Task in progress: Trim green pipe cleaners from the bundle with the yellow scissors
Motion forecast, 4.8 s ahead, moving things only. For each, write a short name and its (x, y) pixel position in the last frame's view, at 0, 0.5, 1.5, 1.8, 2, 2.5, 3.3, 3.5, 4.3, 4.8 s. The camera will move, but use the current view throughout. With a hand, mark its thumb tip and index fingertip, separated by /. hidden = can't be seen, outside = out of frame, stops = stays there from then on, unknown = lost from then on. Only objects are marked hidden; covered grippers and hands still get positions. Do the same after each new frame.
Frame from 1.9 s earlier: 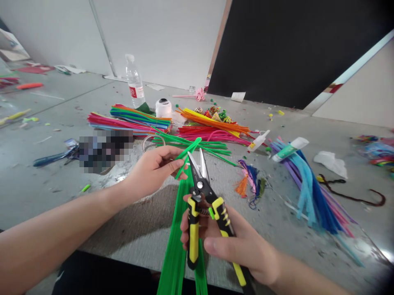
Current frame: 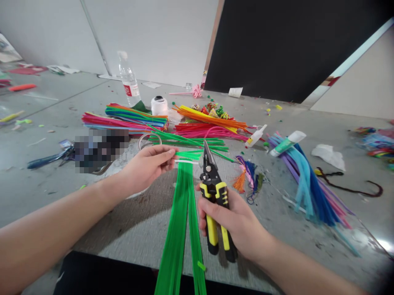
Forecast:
yellow and black scissors: (212, 187) (200, 200) (193, 200) (192, 200) (193, 199) (194, 198) (215, 178) (215, 178) (247, 199) (247, 199)
short green pipe cleaner pieces: (188, 154) (181, 153) (176, 160) (177, 159) (178, 159) (182, 162) (173, 161) (174, 157) (163, 158) (178, 156)
left hand: (179, 151)/(175, 152) (176, 155)/(175, 151) (183, 162)/(179, 158) (179, 162)/(177, 157) (180, 162)/(178, 159) (181, 166)/(180, 158) (176, 165)/(175, 168) (176, 160)/(177, 158) (173, 139)/(172, 148) (187, 157)/(185, 167)
right hand: (198, 197)/(197, 191) (186, 222)/(194, 218) (187, 226)/(188, 225) (186, 224)/(188, 222) (188, 223)/(189, 222) (187, 220)/(188, 219) (202, 185)/(209, 178) (210, 185)/(223, 176) (220, 159)/(217, 153) (198, 168)/(200, 163)

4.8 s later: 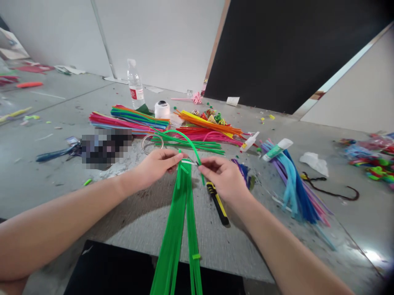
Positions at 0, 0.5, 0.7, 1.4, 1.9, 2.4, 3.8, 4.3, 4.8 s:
yellow and black scissors: (214, 193) (214, 193) (214, 193) (214, 193) (214, 193) (219, 174) (199, 181) stops
short green pipe cleaner pieces: (180, 156) (189, 176) (188, 177) (189, 173) (180, 152) hidden hidden hidden hidden
long green pipe cleaner: (191, 144) (184, 134) (191, 136) (190, 135) (203, 101) (211, 113) (231, 139) (239, 147) (227, 141)
left hand: (188, 157)/(185, 166) (194, 174)/(189, 177) (195, 172)/(188, 176) (196, 167)/(194, 173) (183, 153)/(181, 163) (175, 144)/(177, 155) (187, 163)/(174, 180) (184, 164)/(179, 179) (185, 169)/(179, 180)
right hand: (197, 167)/(198, 163) (185, 180)/(192, 177) (184, 182)/(191, 179) (184, 182)/(190, 180) (208, 179)/(220, 179) (217, 184)/(225, 180) (201, 190)/(202, 185) (199, 191)/(200, 190) (198, 193)/(201, 191)

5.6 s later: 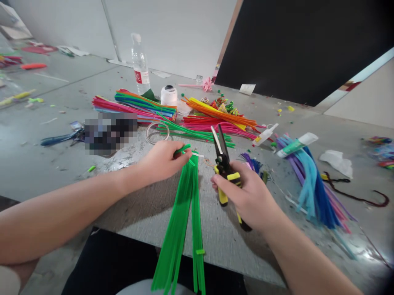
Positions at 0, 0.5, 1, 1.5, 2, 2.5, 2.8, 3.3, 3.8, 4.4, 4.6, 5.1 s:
yellow and black scissors: (225, 170) (249, 160) (282, 157) (237, 168) (235, 168) (222, 172) (227, 170) (233, 170) (234, 171) (233, 171) (231, 171) (250, 164)
short green pipe cleaner pieces: (183, 149) (211, 158) (216, 149) (200, 151) (202, 159) (200, 164) (199, 151) (198, 152) (202, 154) (202, 154) (203, 155) (206, 152)
long green pipe cleaner: (221, 159) (209, 171) (225, 145) (210, 128) (222, 155) (201, 170) (197, 136) (190, 133) (191, 130) (192, 127) (193, 127) (214, 121)
left hand: (192, 153)/(176, 161) (216, 171)/(203, 171) (233, 161)/(213, 159) (215, 151)/(212, 154) (205, 153)/(214, 156) (214, 156)/(210, 162) (208, 141)/(209, 146) (199, 134)/(212, 130) (210, 147)/(216, 128) (209, 147)/(219, 128) (211, 149)/(221, 130) (218, 154)/(226, 157)
right hand: (211, 175)/(217, 177) (235, 160)/(238, 156) (258, 155)/(273, 147) (216, 170)/(224, 167) (216, 167)/(221, 165) (210, 182)/(210, 175) (209, 176)/(214, 173) (211, 174)/(220, 171) (213, 175)/(220, 170) (213, 177)/(224, 166) (211, 179)/(222, 166) (235, 167)/(241, 157)

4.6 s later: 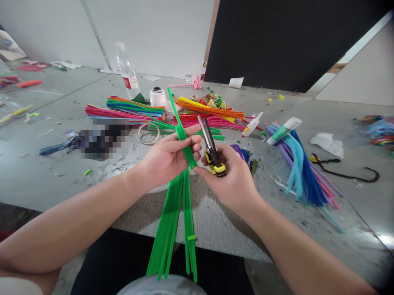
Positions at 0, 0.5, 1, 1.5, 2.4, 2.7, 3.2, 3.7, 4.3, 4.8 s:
yellow and black scissors: (214, 159) (232, 151) (222, 157) (221, 158) (218, 161) (230, 146) (212, 140) (214, 129) (206, 138) (204, 140)
long green pipe cleaner: (179, 123) (196, 115) (208, 117) (212, 122) (214, 141) (214, 146) (208, 144) (198, 142) (191, 143) hidden
left hand: (193, 140)/(200, 122) (198, 144)/(206, 146) (193, 146)/(189, 157) (194, 143)/(185, 155) (198, 149)/(193, 157) (192, 145)/(195, 149) (189, 139)/(202, 140) (190, 139)/(197, 138) (191, 141)/(199, 138) (192, 142)/(199, 141)
right hand: (196, 168)/(206, 155) (219, 156)/(224, 146) (215, 165)/(219, 160) (214, 164)/(222, 164) (213, 167)/(223, 169) (222, 151)/(229, 153) (216, 149)/(211, 143) (197, 140)/(202, 133) (190, 145)/(192, 138) (189, 148)/(190, 139)

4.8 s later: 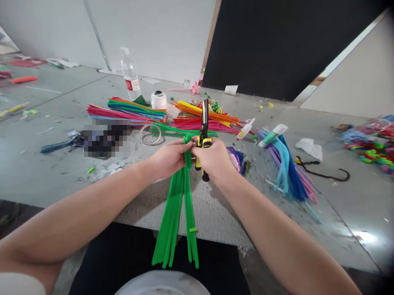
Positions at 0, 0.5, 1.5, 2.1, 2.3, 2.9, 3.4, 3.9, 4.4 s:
yellow and black scissors: (204, 142) (208, 142) (204, 145) (203, 146) (201, 146) (201, 147) (200, 147) (214, 139) (210, 140)
short green pipe cleaner pieces: (187, 151) (181, 141) (182, 140) (183, 142) (182, 142) (180, 142) (179, 140) (177, 140) (154, 133)
left hand: (194, 144)/(200, 142) (185, 130)/(191, 125) (186, 134)/(191, 132) (188, 136)/(192, 134) (187, 136)/(191, 133) (188, 139)/(186, 135) (184, 131)/(183, 135) (183, 134)/(178, 142) (155, 141)/(153, 143)
right hand: (190, 149)/(191, 140) (188, 158)/(203, 139) (186, 159)/(201, 139) (184, 161)/(200, 139) (182, 163)/(199, 139) (182, 163)/(197, 140) (184, 162)/(197, 142) (199, 144)/(208, 141) (197, 146)/(204, 142)

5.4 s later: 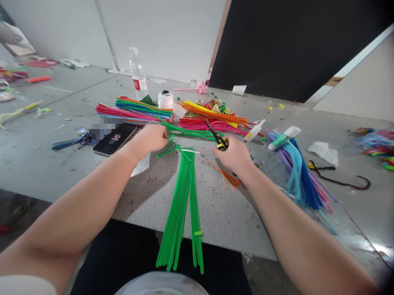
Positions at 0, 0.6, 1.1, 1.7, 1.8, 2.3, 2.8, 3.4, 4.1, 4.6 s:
yellow and black scissors: (220, 142) (219, 141) (221, 142) (220, 141) (223, 140) (236, 131) (225, 142) (204, 160) (227, 143) (236, 143)
long green pipe cleaner: hidden hidden hidden (198, 129) (198, 126) (185, 109) (180, 149) (190, 154) (216, 131) (223, 120)
left hand: (166, 141)/(164, 142) (184, 129)/(179, 133) (178, 128)/(176, 130) (171, 129)/(172, 129) (166, 122)/(168, 119) (150, 94)/(145, 95) (172, 103)/(168, 103) (186, 117)/(183, 112) (200, 141)/(206, 149) (213, 154)/(219, 164)
right hand: (214, 148)/(219, 145) (213, 147)/(218, 144) (214, 147)/(218, 144) (214, 147)/(218, 143) (217, 145)/(220, 142) (231, 132)/(221, 131) (215, 146)/(209, 147) (184, 168)/(189, 166) (209, 141)/(212, 142) (217, 137)/(216, 143)

